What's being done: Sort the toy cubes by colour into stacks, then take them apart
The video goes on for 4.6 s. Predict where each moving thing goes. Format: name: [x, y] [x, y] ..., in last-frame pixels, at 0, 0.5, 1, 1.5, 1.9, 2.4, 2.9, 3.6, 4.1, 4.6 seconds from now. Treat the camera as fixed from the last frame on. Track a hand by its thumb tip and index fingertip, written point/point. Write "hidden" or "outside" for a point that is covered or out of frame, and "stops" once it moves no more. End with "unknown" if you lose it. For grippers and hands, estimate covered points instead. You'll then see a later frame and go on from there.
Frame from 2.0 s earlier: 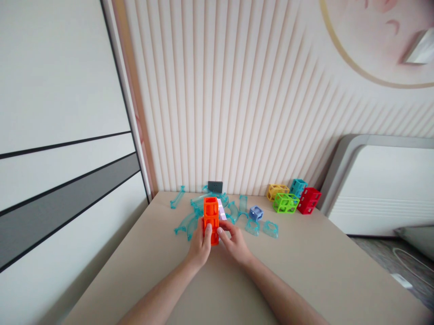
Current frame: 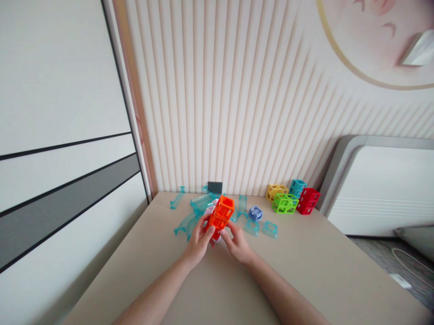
orange magnetic tile block: [222, 216] [221, 215] [284, 191] [326, 215] stops
left hand: [213, 225]/[214, 216] [212, 224]/[213, 214] [223, 235]/[226, 235] [224, 238]/[228, 241] [224, 239]/[227, 243] [209, 227]/[214, 227] [194, 218]/[198, 213] [209, 228]/[210, 210] [206, 222]/[207, 208] [191, 213]/[192, 208]
right hand: [221, 229]/[215, 225] [217, 232]/[216, 224] [275, 202]/[280, 199] [317, 222]/[322, 225] [320, 223]/[323, 225] [321, 224]/[325, 223] [315, 228]/[323, 217] [237, 220]/[231, 216] [257, 214]/[255, 209] [255, 216]/[254, 210]

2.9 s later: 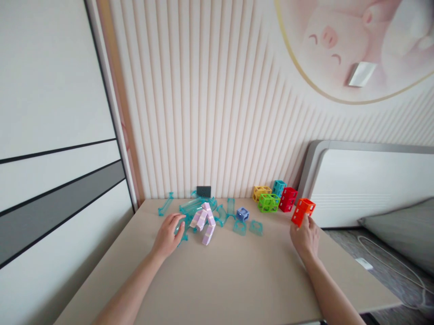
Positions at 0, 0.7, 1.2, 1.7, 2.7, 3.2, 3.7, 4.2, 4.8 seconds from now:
blue magnetic tile block: [242, 214] [242, 214] [242, 214] [242, 214] [242, 214] [242, 214] [242, 214] [242, 213] [223, 211]
left hand: [182, 223]/[186, 217] [198, 231]/[199, 213] [194, 226]/[195, 212] [179, 219]/[181, 213] [166, 214]/[167, 214] [166, 215]/[165, 211] [164, 212]/[165, 210] [188, 221]/[191, 219] [197, 227]/[201, 215]
right hand: [294, 223]/[300, 213] [225, 221]/[220, 218] [244, 215]/[242, 210] [242, 217]/[241, 211] [230, 220]/[225, 217] [223, 225]/[217, 224] [234, 217]/[231, 211] [243, 213]/[245, 204] [228, 218]/[229, 205]

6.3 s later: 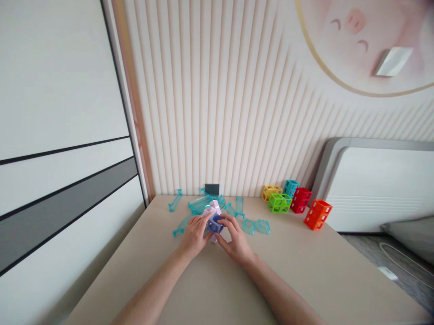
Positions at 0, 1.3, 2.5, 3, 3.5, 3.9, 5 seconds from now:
blue magnetic tile block: [215, 224] [331, 239] [336, 242] stops
left hand: [212, 228]/[213, 213] [210, 226]/[213, 226] [204, 223]/[208, 223] [204, 223]/[208, 223] [203, 222]/[207, 219] [201, 221]/[204, 210] [179, 209]/[179, 205]
right hand: [218, 234]/[218, 222] [321, 236]/[327, 227] [244, 222]/[241, 216] [243, 226]/[238, 216] [243, 228]/[239, 221] stops

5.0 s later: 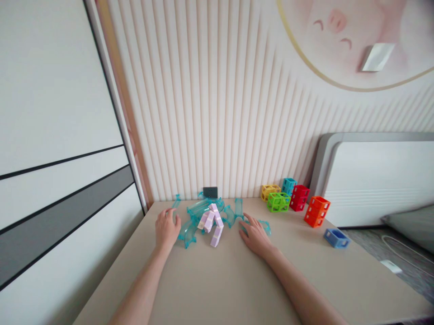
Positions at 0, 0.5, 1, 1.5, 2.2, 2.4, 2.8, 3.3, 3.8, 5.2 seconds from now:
left hand: [176, 215]/[176, 210] [176, 215]/[175, 212] [175, 218]/[174, 216] [172, 216]/[174, 212] [193, 219]/[196, 214] [205, 228]/[206, 214] [204, 231]/[208, 215] [203, 228]/[208, 221] [196, 233]/[204, 227] [200, 198]/[202, 190]
right hand: [242, 230]/[238, 222] [241, 230]/[238, 222] [241, 230]/[238, 222] [241, 231]/[238, 222] [241, 231]/[238, 223] [241, 231]/[238, 223] [241, 231]/[238, 223] [241, 231]/[238, 224] [243, 234]/[237, 226] [247, 222]/[242, 216]

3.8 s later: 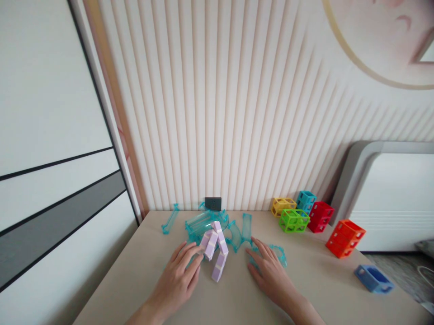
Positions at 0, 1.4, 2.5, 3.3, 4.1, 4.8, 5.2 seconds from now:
clear teal curved track piece: [203, 206] [205, 206] [217, 204] [224, 215] [226, 222] [205, 242] [203, 241]
clear teal curved track piece: [246, 227] [246, 227] [265, 232] [235, 222] [237, 228] [251, 216] [217, 235]
left hand: [194, 265]/[204, 256] [201, 211]/[204, 202] [207, 197]/[209, 192] [222, 214]/[229, 208] [234, 232]/[230, 212] [205, 199]/[211, 209] [206, 196]/[221, 204]
right hand: [251, 263]/[245, 252] [257, 250]/[251, 241] [267, 236]/[264, 226] [237, 202]/[235, 196] [243, 208]/[237, 201] [260, 214]/[244, 212] [208, 265]/[195, 258]

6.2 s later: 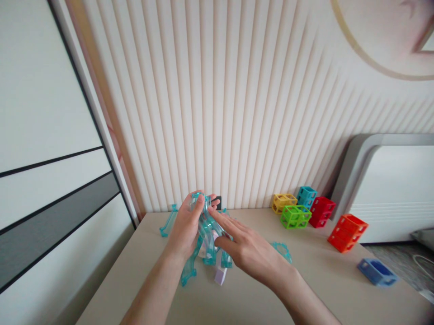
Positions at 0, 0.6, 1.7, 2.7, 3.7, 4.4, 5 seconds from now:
clear teal curved track piece: [206, 230] [213, 216] [216, 214] [246, 214] [237, 210] [253, 208] [248, 212]
clear teal curved track piece: [217, 230] [220, 220] [222, 214] [244, 206] [236, 205] [253, 205] [247, 208]
left hand: [203, 194]/[204, 192] [213, 209]/[214, 197] [219, 219]/[216, 201] [228, 233]/[234, 216] [228, 218]/[226, 213] [217, 248]/[224, 242] [197, 280]/[202, 283]
right hand: [224, 238]/[203, 236] [223, 227]/[214, 212] [236, 222]/[226, 205] [276, 197]/[269, 177] [262, 203]/[266, 183] [259, 208]/[249, 202] [256, 208]/[247, 205]

